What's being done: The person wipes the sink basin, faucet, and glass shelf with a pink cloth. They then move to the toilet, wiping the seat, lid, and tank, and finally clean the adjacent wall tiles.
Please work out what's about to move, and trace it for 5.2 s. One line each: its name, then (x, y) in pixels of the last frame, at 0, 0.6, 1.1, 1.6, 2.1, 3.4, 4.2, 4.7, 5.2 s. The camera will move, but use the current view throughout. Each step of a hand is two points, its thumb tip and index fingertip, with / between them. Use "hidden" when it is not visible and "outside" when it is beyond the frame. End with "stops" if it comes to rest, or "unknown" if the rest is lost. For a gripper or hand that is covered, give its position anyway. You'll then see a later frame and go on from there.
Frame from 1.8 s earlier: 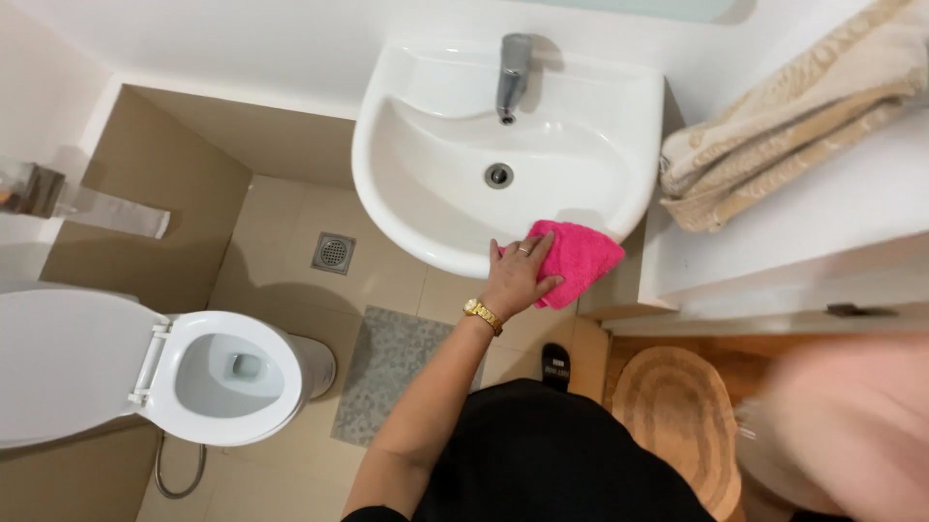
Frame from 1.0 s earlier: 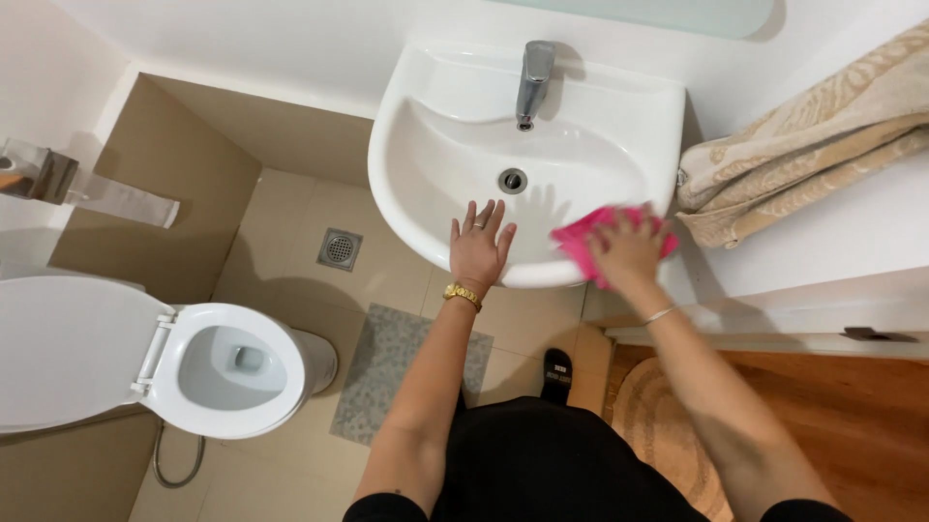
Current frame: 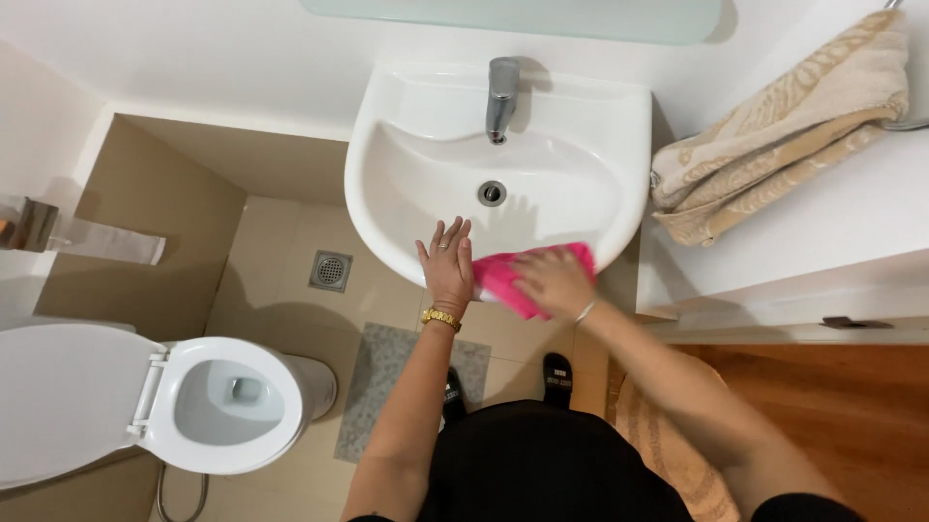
pink cloth: (531, 278) (512, 280) (513, 276) (590, 223) (477, 273) (376, 226) (382, 226) (424, 253) (499, 268)
left hand: (467, 240)/(471, 221) (467, 244)/(473, 222) (461, 248)/(469, 221) (460, 241)/(456, 214) (490, 245)/(478, 227) (408, 241)/(408, 224) (422, 239)/(421, 231) (447, 261)/(451, 248) (511, 275)/(512, 265)
right hand: (521, 272)/(516, 257) (482, 266)/(486, 271) (484, 267)/(489, 269) (567, 235)/(571, 232) (514, 248)/(503, 237) (566, 225)/(577, 227) stops

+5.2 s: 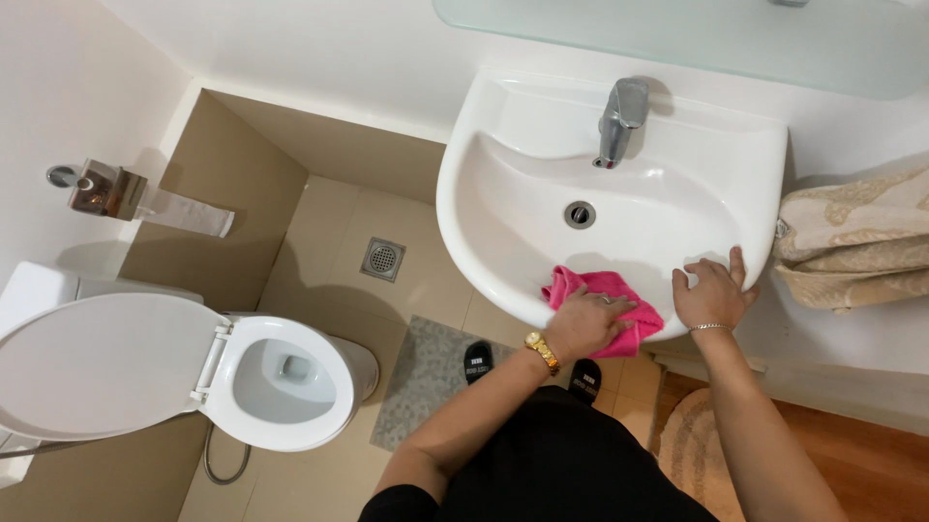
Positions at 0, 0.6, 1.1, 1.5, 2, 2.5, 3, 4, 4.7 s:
pink cloth: (601, 309) (507, 271) (463, 204) (472, 140) (458, 207) (567, 302) (688, 251) (737, 227) (690, 302)
left hand: (616, 320)/(616, 308) (530, 288)/(533, 272) (480, 213)/(473, 189) (485, 140)/(483, 118) (475, 214)/(474, 198) (579, 307)/(580, 280) (557, 274)/(551, 256) (562, 276)/(552, 265) (562, 277)/(551, 267)
right hand: (677, 269)/(684, 271) (676, 269)/(683, 271) (677, 272)/(681, 274) (678, 271)/(684, 274) (676, 271)/(682, 273) (603, 281)/(590, 269) (664, 276)/(665, 268) (734, 250)/(743, 218) (693, 341)/(701, 301)

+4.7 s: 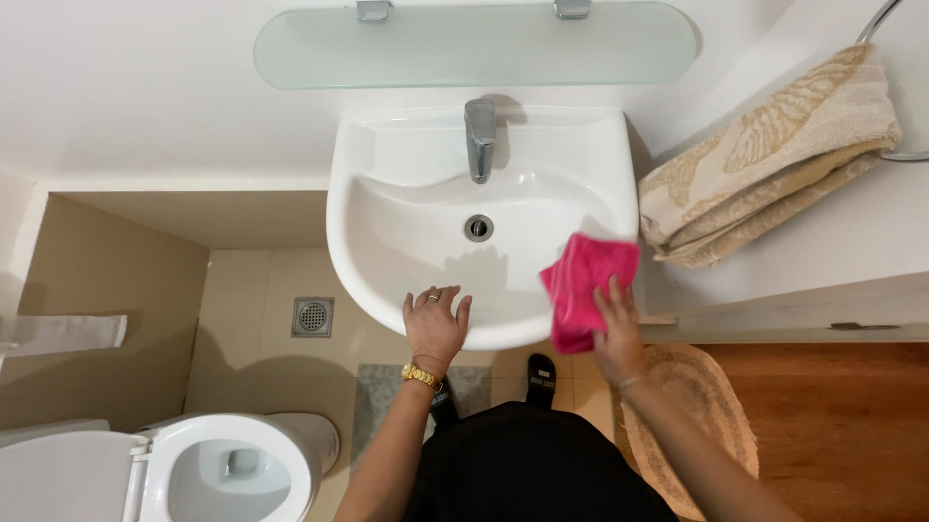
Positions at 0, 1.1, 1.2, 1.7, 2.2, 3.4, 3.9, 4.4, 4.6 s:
pink cloth: (586, 289) (658, 26) (635, 44) (503, 53) (496, 58) (493, 46) (461, 52) (428, 50) (482, 49)
left hand: (468, 297)/(458, 290) (467, 300)/(457, 294) (467, 300)/(456, 293) (465, 302)/(453, 295) (465, 303)/(456, 295) (546, 99)/(514, 35) (517, 83)/(510, 42) (484, 60)/(476, 54) (526, 68)/(520, 61)
right hand: (599, 322)/(594, 285) (699, 26)/outside (654, 35)/(637, 22) (542, 85)/(500, 56) (504, 91)/(475, 64) (564, 201)/(575, 167) (558, 251)/(578, 243) stops

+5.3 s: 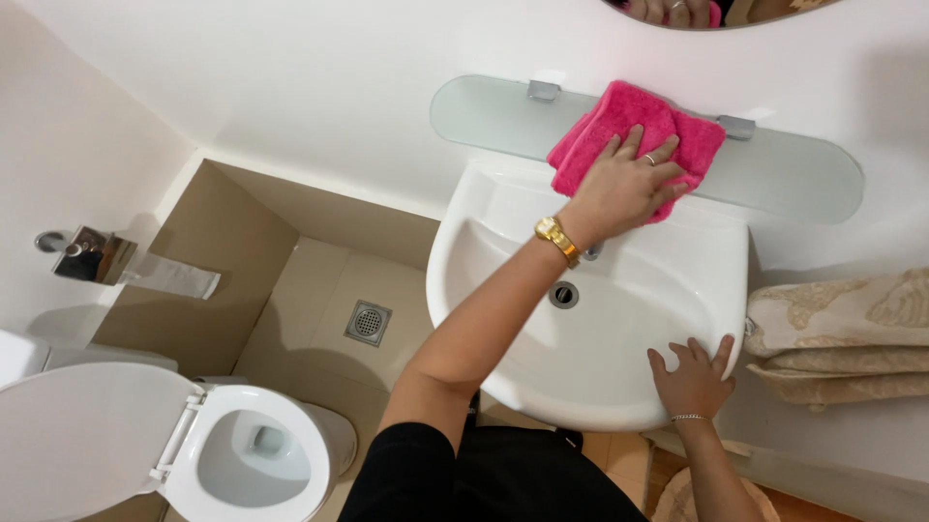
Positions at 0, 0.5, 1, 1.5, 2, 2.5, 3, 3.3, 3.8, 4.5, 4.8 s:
pink cloth: (637, 146) (466, 114) (544, 122) (622, 137) (512, 116) (653, 138) (521, 118) (515, 120) (658, 147) (658, 138) (780, 197)
left hand: (680, 185)/(674, 169) (529, 106)/(515, 105) (586, 143)/(586, 130) (674, 162)/(666, 153) (558, 126)/(555, 113) (708, 166)/(698, 158) (573, 129)/(564, 117) (581, 122)/(569, 114) (701, 187)/(701, 169) (726, 167)/(716, 157) (822, 235)/(823, 222)

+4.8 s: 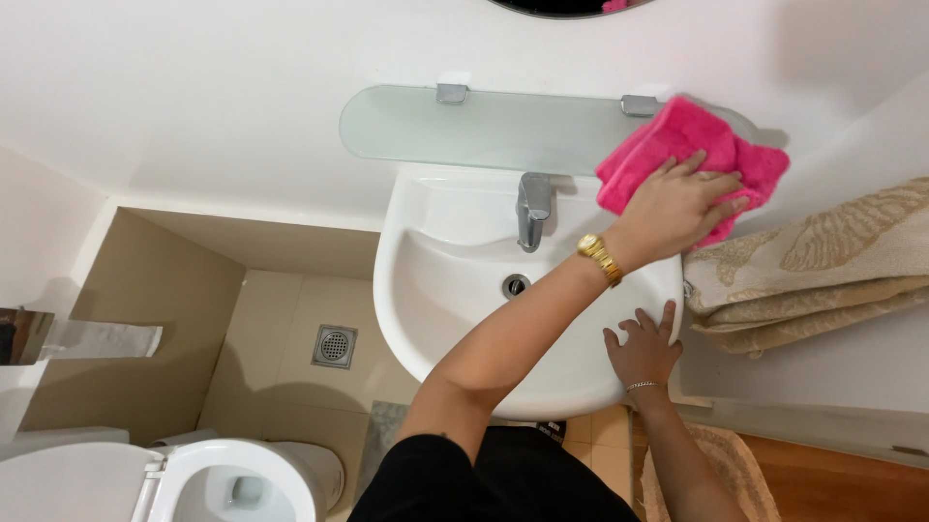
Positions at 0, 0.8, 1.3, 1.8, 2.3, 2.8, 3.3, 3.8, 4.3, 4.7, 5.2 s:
pink cloth: (691, 168) (575, 309) (599, 311) (544, 319) (556, 305) (568, 310) (545, 343) (554, 322) (512, 299) (618, 251) (661, 130)
left hand: (733, 199)/(732, 185) (569, 282)/(564, 248) (520, 289)/(521, 284) (560, 303)/(558, 283) (537, 286)/(531, 254) (529, 353)/(495, 237) (553, 351)/(562, 336) (535, 316)/(539, 286) (536, 330)/(521, 322) (478, 307)/(463, 276) (461, 337)/(447, 310)
right hand: (608, 327)/(620, 327) (590, 301)/(598, 278) (668, 278)/(678, 266) (553, 330)/(576, 276) (608, 290)/(597, 273) (606, 303)/(606, 261) (650, 268)/(657, 228) (622, 301)/(571, 298) (575, 330)/(602, 266) (617, 274)/(621, 242) (578, 161)/(635, 97)

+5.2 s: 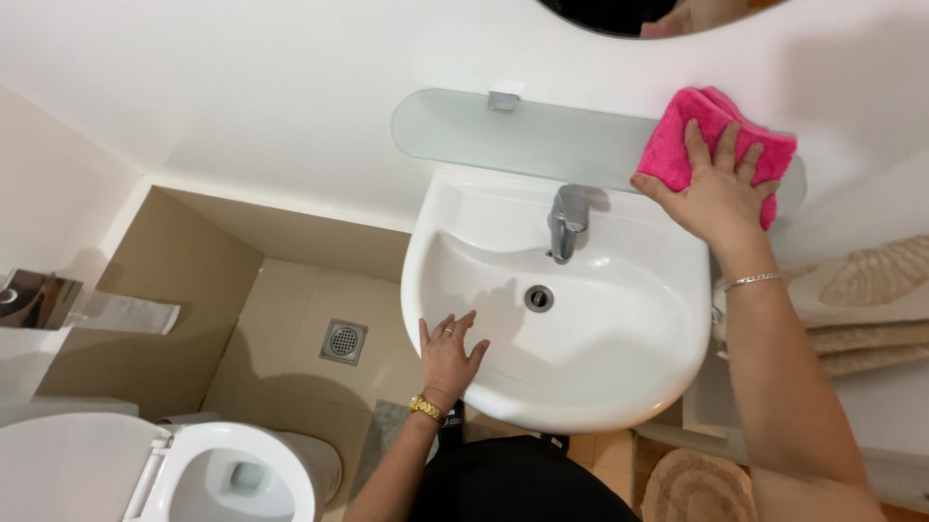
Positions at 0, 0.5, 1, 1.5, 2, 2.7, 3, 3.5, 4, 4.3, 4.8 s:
pink cloth: (717, 154) (514, 125) (578, 131) (762, 147) (617, 131) (634, 130) (770, 150) (421, 143) (718, 195) (686, 239) (571, 198)
right hand: (631, 177)/(691, 119) (448, 163)/(475, 104) (547, 174)/(545, 135) (717, 193)/(761, 140) (583, 164)/(591, 133) (616, 165)/(612, 135) (729, 172)/(740, 155) (423, 196)/(396, 166) (686, 235)/(671, 219) (660, 271)/(662, 246) (576, 189)/(576, 172)

